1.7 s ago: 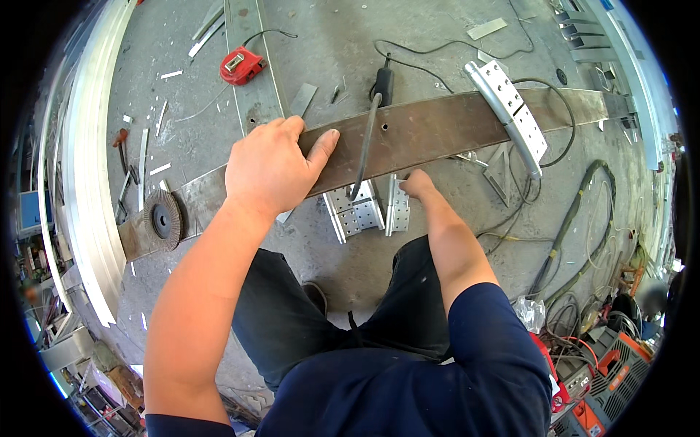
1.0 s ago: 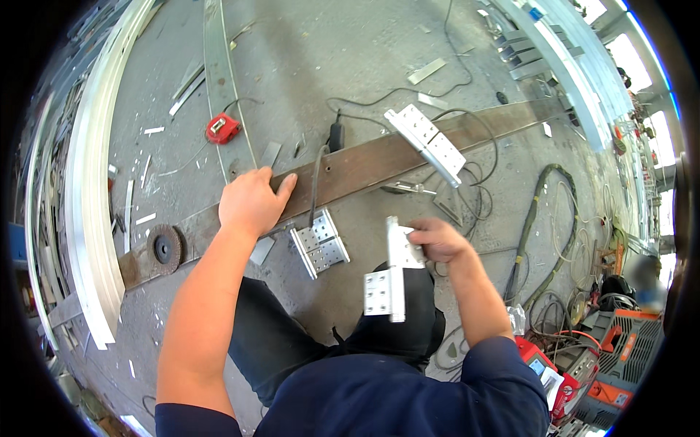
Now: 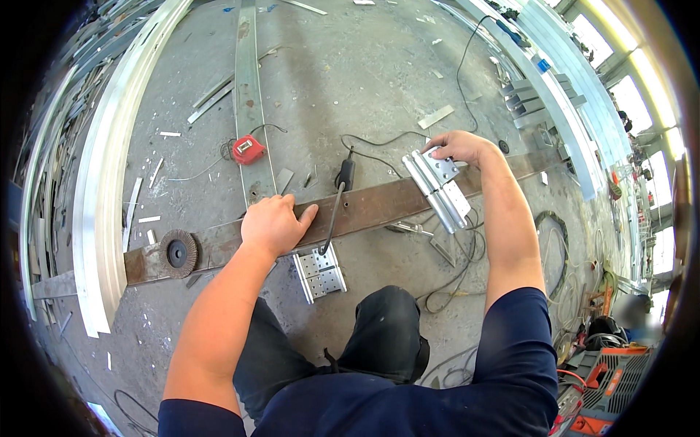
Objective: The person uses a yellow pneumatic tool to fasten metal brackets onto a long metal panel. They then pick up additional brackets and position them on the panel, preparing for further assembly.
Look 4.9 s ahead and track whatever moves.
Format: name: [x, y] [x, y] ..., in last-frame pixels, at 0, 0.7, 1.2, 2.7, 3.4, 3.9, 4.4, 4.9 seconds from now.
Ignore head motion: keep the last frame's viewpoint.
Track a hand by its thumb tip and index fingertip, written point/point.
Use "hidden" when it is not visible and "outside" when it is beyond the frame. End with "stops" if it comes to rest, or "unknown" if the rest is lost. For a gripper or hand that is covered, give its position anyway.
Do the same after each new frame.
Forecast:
perforated silver metal hinge: [327, 272] [327, 272] [331, 275] [333, 279] [390, 206] stops
right hand: [435, 159]/[426, 150] [344, 284]/[348, 273] [332, 278]/[331, 251] [337, 277]/[344, 276] [397, 203]/[411, 201] [328, 302]/[338, 295] [301, 281]/[323, 271] [310, 286]/[312, 285]

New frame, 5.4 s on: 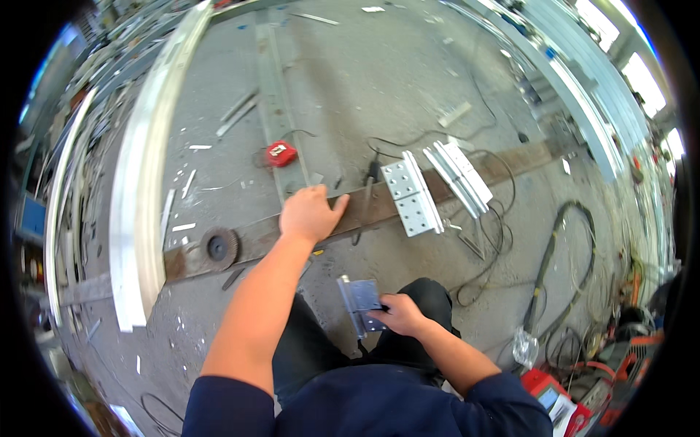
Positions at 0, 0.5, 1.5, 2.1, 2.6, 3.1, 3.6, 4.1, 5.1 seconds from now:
perforated silver metal hinge: [454, 181] [454, 181] [454, 181] [454, 181] [443, 193] [460, 215] [499, 381] [617, 268] [618, 146]
perforated silver metal hinge: [466, 175] [466, 175] [466, 175] [466, 175] [453, 187] [467, 211] [513, 375] [622, 272] [620, 150]
perforated silver metal hinge: [411, 194] [411, 194] [411, 194] [404, 225] [366, 282] [360, 235] [427, 333] [583, 97] hidden
perforated silver metal hinge: [362, 306] [381, 318] [400, 189] [395, 226] [352, 281] [338, 237] [379, 334] [563, 87] hidden
left hand: [345, 198]/[324, 202] [368, 309]/[368, 304] [398, 221]/[399, 227] [398, 223]/[405, 221] [352, 279]/[368, 275] [332, 247]/[346, 242] [346, 317]/[364, 320] [535, 104]/[523, 121] outside
right hand: [370, 313]/[375, 307] [387, 326]/[387, 317] [410, 184]/[420, 161] [435, 186]/[456, 157] [441, 210]/[442, 180] [460, 225]/[460, 220] [504, 380]/[489, 375] [618, 277]/[608, 274] [619, 151]/[613, 151]

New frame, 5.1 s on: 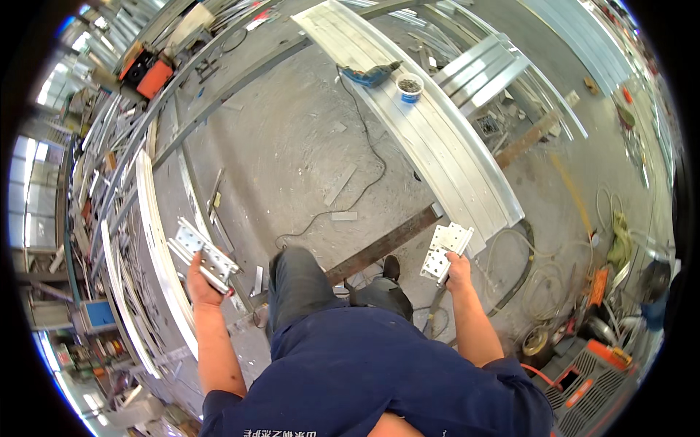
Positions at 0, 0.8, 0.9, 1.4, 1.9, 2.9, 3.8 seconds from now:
perforated silver metal hinge: [442, 252] [402, 162] [389, 140] [358, 93] [344, 62] [359, 66] [369, 56]
perforated silver metal hinge: [451, 252] [409, 167] [397, 144] [364, 96] [351, 62] [364, 69] [373, 59]
perforated silver metal hinge: [207, 252] [214, 131] [215, 133] [224, 94] [274, 32] [351, 41] [351, 41]
perforated silver metal hinge: [201, 259] [203, 128] [204, 130] [216, 91] [269, 26] [353, 44] [353, 44]
long flanged aluminum profile: [401, 133] [401, 133] [401, 133] [401, 133] [401, 133] [401, 133] [336, 74]
left hand: [198, 254]/[213, 248] [213, 139]/[221, 139] [214, 141]/[221, 140] [223, 102]/[230, 103] [274, 39]/[275, 44] [324, 36]/[325, 34] [292, 27]/[290, 25]
right hand: [447, 254]/[445, 249] [405, 161]/[407, 163] [391, 138]/[394, 141] [358, 91]/[360, 94] [347, 60]/[348, 64] [358, 66]/[363, 74] [316, 69]/[316, 76]

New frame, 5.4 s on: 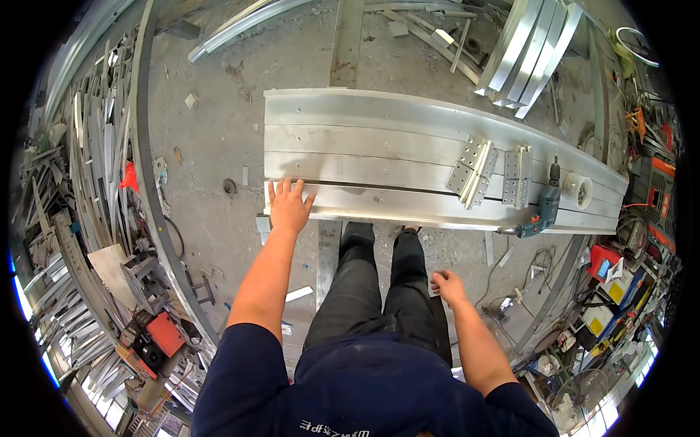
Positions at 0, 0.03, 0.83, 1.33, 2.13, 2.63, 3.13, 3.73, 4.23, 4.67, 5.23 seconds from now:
long flanged aluminum profile: [441, 209] [441, 209] [444, 211] [490, 215] [516, 214] [522, 217] [536, 220] [505, 221] [539, 222] [532, 220] [530, 220]
left hand: [314, 197]/[300, 180] [315, 198]/[303, 181] [338, 192]/[329, 171] [336, 205]/[324, 176] [396, 204]/[393, 207] [396, 206]/[390, 212] [409, 210]/[406, 216] [407, 215]/[399, 222] [404, 214]/[398, 220] [409, 214]/[403, 219] [418, 215]/[410, 218]
right hand: [434, 275]/[433, 274] [434, 275]/[433, 275] [436, 273]/[434, 274] [450, 268]/[444, 270] [556, 219]/[548, 215] [558, 224]/[549, 221] [593, 231]/[598, 225] [593, 225]/[590, 215] [596, 225]/[599, 219] [576, 233]/[567, 232] [577, 227]/[569, 226]

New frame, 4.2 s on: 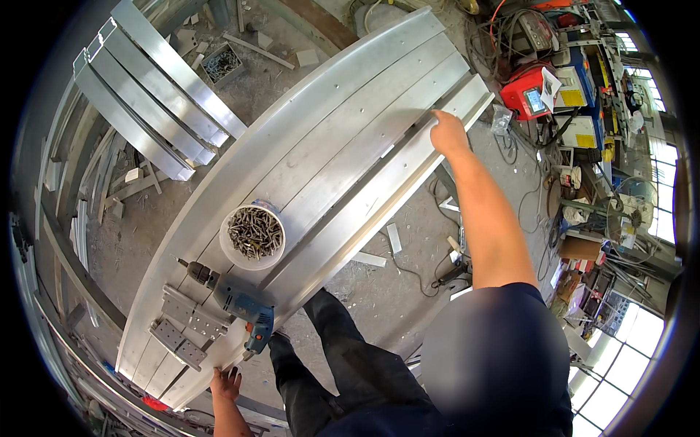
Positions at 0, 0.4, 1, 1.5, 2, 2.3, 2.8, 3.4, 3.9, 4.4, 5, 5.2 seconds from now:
long flanged aluminum profile: [328, 246] [326, 245] [316, 254] [288, 295] [240, 333] [228, 343] [238, 341] [238, 341] [245, 333] [263, 325] [286, 330] [286, 330]
long flanged aluminum profile: [227, 182] [227, 182] [227, 182] [227, 182] [227, 182] [227, 182] [227, 182] [227, 182] [227, 182] [227, 182] [227, 182] [183, 284]
left hand: [212, 367]/[222, 364] [213, 365]/[223, 361] [214, 364]/[222, 361] [221, 359]/[231, 360] [223, 375]/[238, 375] [188, 395]/[200, 386] [186, 391]/[189, 383] [186, 391]/[191, 383] [189, 389]/[196, 382] [191, 402]/[198, 400] [138, 365]/[140, 371] [134, 365]/[137, 371]
right hand: [438, 128]/[439, 109] [408, 184]/[401, 188] [395, 184]/[392, 183] [406, 223]/[397, 226] [273, 367]/[279, 359] [228, 380]/[239, 372] [222, 366]/[225, 358] [215, 383]/[224, 379] [190, 389]/[187, 380] [184, 385]/[185, 375] [164, 263]/[154, 246] [172, 262]/[173, 252]

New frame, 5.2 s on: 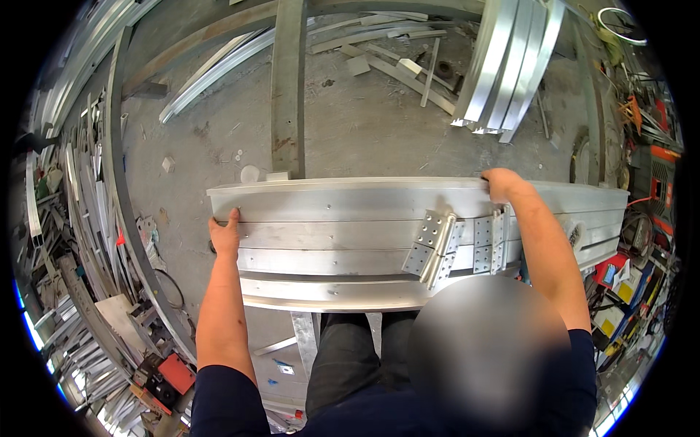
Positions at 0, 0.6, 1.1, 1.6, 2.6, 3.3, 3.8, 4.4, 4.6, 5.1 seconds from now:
perforated silver metal hinge: [444, 251] [444, 251] [444, 251] [444, 251] [444, 251] [444, 251] [444, 251] [454, 254] [460, 280] [436, 339]
long flanged aluminum profile: [427, 198] [418, 205] [452, 212] [458, 207] [413, 203] [440, 192] [452, 185] stops
left hand: [237, 209]/[219, 215] [232, 211]/[216, 214] [218, 219]/[204, 223] [220, 210]/[206, 213] [232, 210]/[218, 214] [226, 206]/[214, 209] [233, 214]/[214, 214] [420, 265]/[409, 242] [447, 267]/[442, 227] [433, 324]/[400, 325]
right hand: [494, 189]/[486, 180] [492, 185]/[481, 180] [480, 192]/[473, 190] [484, 187]/[479, 187] [497, 180]/[482, 175] outside [437, 267]/[460, 242] [447, 268]/[455, 256] [459, 302]/[460, 273] [447, 352]/[477, 306]

